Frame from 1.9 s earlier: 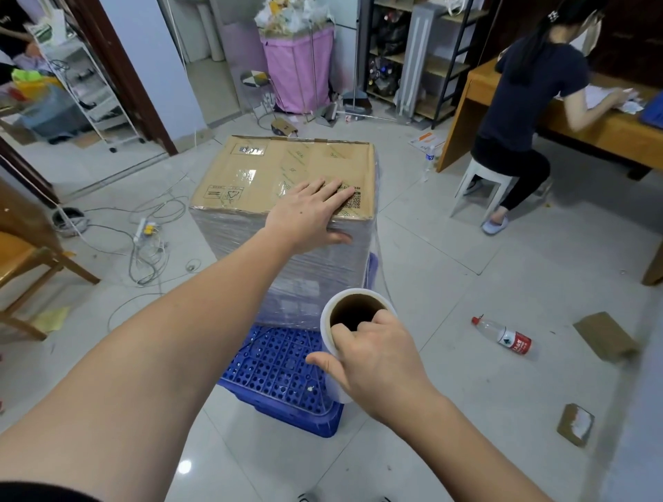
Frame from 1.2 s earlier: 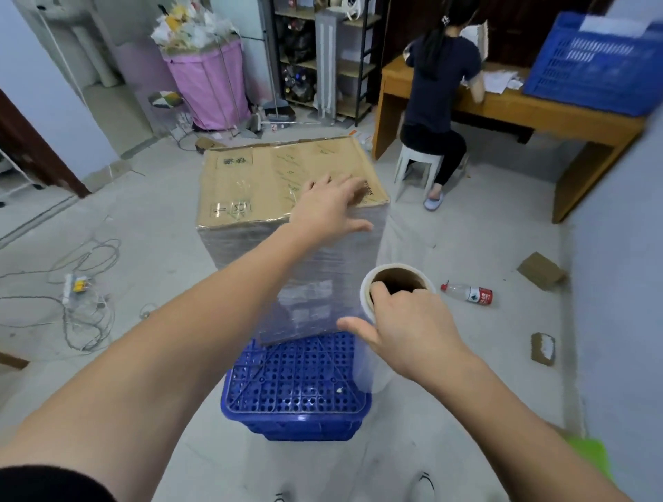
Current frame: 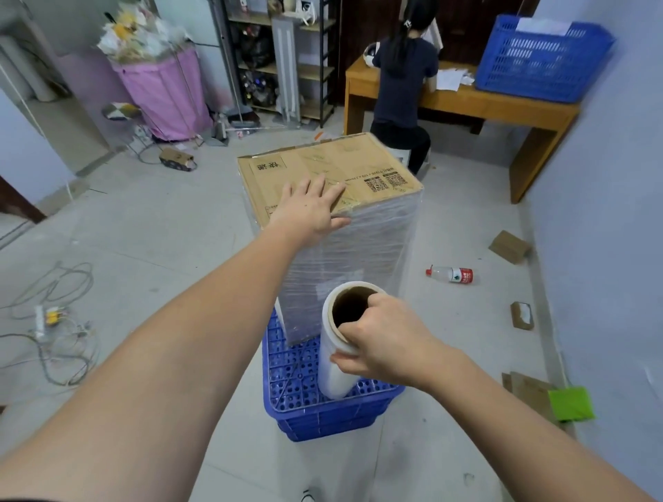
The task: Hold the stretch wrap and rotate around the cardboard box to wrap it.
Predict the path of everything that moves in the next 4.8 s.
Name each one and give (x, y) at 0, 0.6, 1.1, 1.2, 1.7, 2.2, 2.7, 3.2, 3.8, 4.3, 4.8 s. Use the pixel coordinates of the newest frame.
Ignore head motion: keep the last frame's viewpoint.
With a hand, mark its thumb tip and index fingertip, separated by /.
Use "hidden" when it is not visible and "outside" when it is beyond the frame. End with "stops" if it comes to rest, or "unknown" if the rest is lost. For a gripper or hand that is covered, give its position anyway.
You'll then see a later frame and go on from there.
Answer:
roll of clear stretch wrap: (345, 336) (330, 338) (289, 330) (287, 333) (267, 336) (252, 358) (256, 374) (243, 351) (238, 332) (185, 330) (150, 321)
tall cardboard box: (331, 230) (322, 230) (289, 226) (287, 225) (284, 234) (285, 251) (276, 253) (268, 242) (268, 243) (272, 254) (266, 253)
left hand: (350, 214)/(341, 179) (352, 222)/(339, 183) (289, 254)/(320, 207) (267, 265)/(309, 209) (292, 265)/(324, 214) (312, 296)/(333, 243) (297, 287)/(327, 243) (278, 271)/(321, 242) (287, 266)/(327, 234) (288, 284)/(328, 250) (278, 287)/(321, 251)
right hand: (335, 356)/(372, 349) (309, 326)/(328, 330) (255, 305)/(308, 313) (265, 295)/(304, 323) (273, 327)/(287, 339) (242, 360)/(262, 356) (252, 354)/(271, 353) (256, 323)/(256, 351) (225, 341)/(226, 354) (168, 342)/(179, 349) (140, 299)/(167, 315)

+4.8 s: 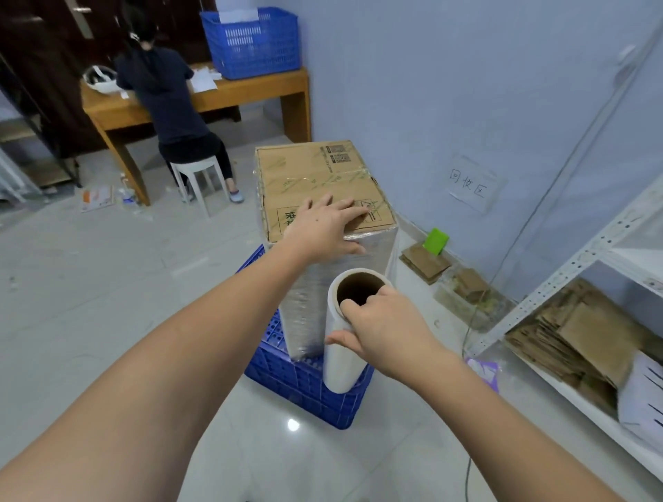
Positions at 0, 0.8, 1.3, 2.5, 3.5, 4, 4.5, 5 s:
roll of clear stretch wrap: (350, 329) (310, 323) (319, 326) (291, 323) (244, 323) (245, 337) (232, 325) (229, 314)
tall cardboard box: (323, 243) (289, 232) (289, 236) (272, 229) (276, 228) (272, 234) (257, 219) (261, 213)
left hand: (368, 248)/(368, 205) (308, 242)/(324, 218) (309, 241)/(325, 217) (303, 250)/(324, 218) (307, 246)/(328, 222) (306, 247)/(328, 221) (273, 264)/(320, 221) (265, 258)/(314, 218)
right hand: (323, 328)/(352, 316) (288, 304)/(328, 320) (313, 299)/(337, 317) (296, 299)/(312, 311) (243, 327)/(256, 333) (242, 335)/(259, 322) (234, 296)/(253, 322) (235, 279)/(248, 311)

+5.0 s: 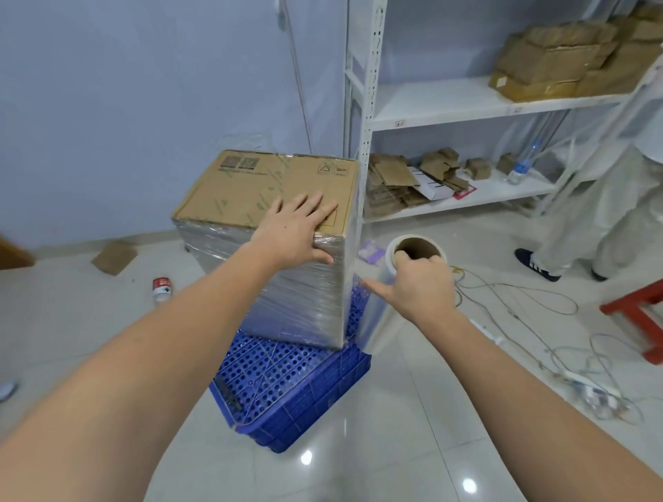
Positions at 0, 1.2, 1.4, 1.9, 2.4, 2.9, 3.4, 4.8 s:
roll of clear stretch wrap: (396, 292) (332, 334) (330, 339) (310, 334) (293, 338) (254, 351) (250, 360) (223, 358)
tall cardboard box: (280, 243) (279, 245) (274, 247) (262, 243) (256, 248) (263, 251) (266, 251) (237, 250)
left hand: (336, 259)/(334, 197) (337, 258)/(335, 199) (319, 266)/(331, 201) (247, 244)/(261, 194) (251, 236)/(262, 199) (266, 239)/(272, 202) (262, 244)/(268, 205) (234, 243)/(253, 203)
right hand: (364, 277)/(402, 274) (320, 346)/(336, 326) (316, 334)/(327, 317) (306, 296)/(321, 312) (286, 306)/(314, 314) (239, 349)/(262, 343) (238, 375)/(249, 364) (228, 332)/(236, 357)

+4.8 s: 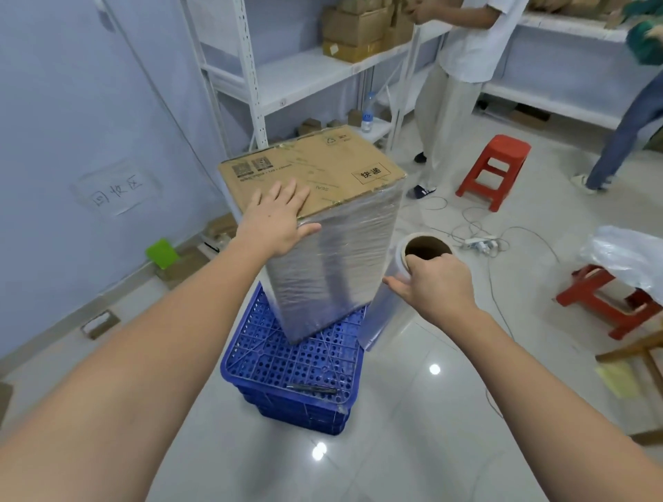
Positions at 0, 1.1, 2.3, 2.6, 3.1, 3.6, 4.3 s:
roll of clear stretch wrap: (402, 292) (358, 300) (332, 313) (327, 313) (322, 329) (314, 332) (324, 331)
tall cardboard box: (317, 228) (320, 217) (295, 222) (294, 221) (296, 220) (298, 220) (301, 219)
right hand: (385, 276)/(419, 279) (330, 289)/(362, 291) (315, 303)/(359, 305) (330, 304)/(343, 300) (314, 327)/(338, 333) (307, 328)/(333, 335) (316, 325)/(346, 327)

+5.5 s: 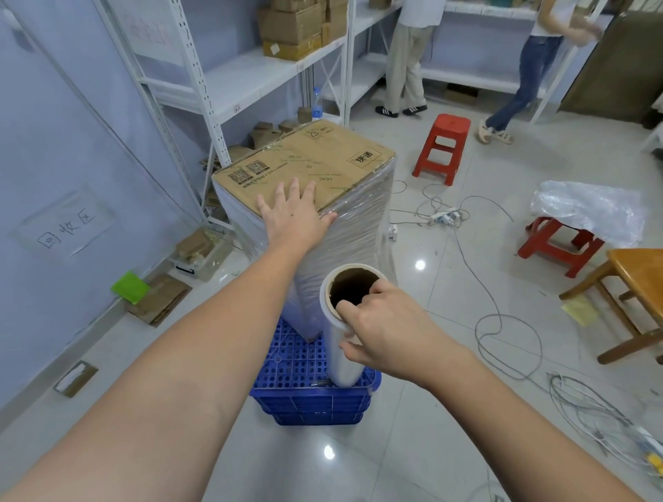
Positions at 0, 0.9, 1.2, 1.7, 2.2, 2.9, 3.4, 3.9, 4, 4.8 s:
roll of clear stretch wrap: (348, 323) (303, 313) (270, 311) (256, 315) (251, 322) (230, 291) (186, 282) (174, 273) (173, 272) (173, 282)
tall cardboard box: (309, 219) (271, 213) (281, 214) (283, 217) (284, 221) (274, 212) (275, 205) (277, 210) (278, 211) (279, 215)
left hand: (337, 211)/(310, 178) (289, 240)/(306, 192) (316, 248)/(327, 195) (321, 252)/(332, 198) (304, 246)/(332, 199) (268, 222)/(305, 185) (274, 215)/(308, 180) (276, 221)/(309, 186) (277, 222)/(309, 187) (277, 231)/(308, 193)
right hand: (339, 338)/(359, 325) (299, 304)/(323, 311) (271, 317)/(289, 308) (259, 337)/(266, 323) (250, 317)/(257, 299) (218, 264)/(246, 292) (181, 292)/(184, 300) (166, 295)/(163, 293) (168, 298)/(161, 293) (168, 275)/(166, 290)

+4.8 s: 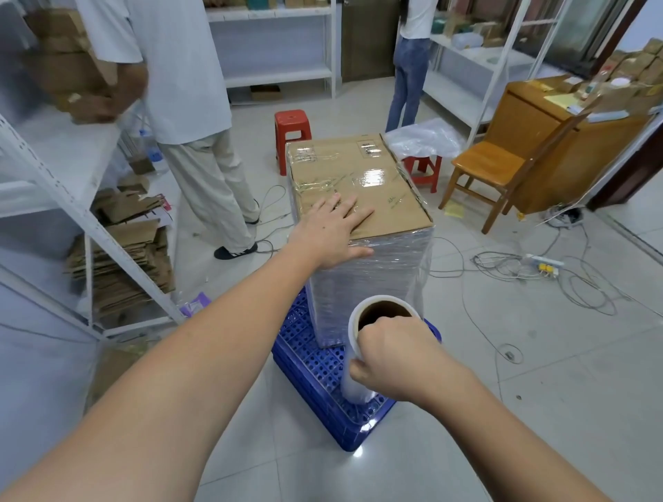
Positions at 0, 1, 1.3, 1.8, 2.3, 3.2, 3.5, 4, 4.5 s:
roll of clear stretch wrap: (373, 347) (309, 337) (297, 334) (286, 340) (289, 338) (267, 331) (257, 322) (232, 297) (224, 287)
tall cardboard box: (357, 236) (309, 222) (308, 222) (324, 229) (328, 229) (310, 217) (307, 213) (320, 223) (320, 227)
left hand: (374, 248)/(370, 202) (300, 273)/(343, 221) (290, 276)/(343, 229) (335, 295)/(386, 247) (343, 296)/(383, 235) (317, 263)/(373, 226) (303, 233)/(358, 199) (328, 241)/(374, 208) (328, 245)/(371, 208)
right hand: (352, 349)/(382, 357) (262, 331)/(320, 359) (280, 333)/(305, 351) (293, 377)/(307, 371) (261, 344)/(297, 361) (272, 327)/(275, 337) (251, 293)/(268, 336) (226, 309)/(220, 318) (208, 297)/(207, 297)

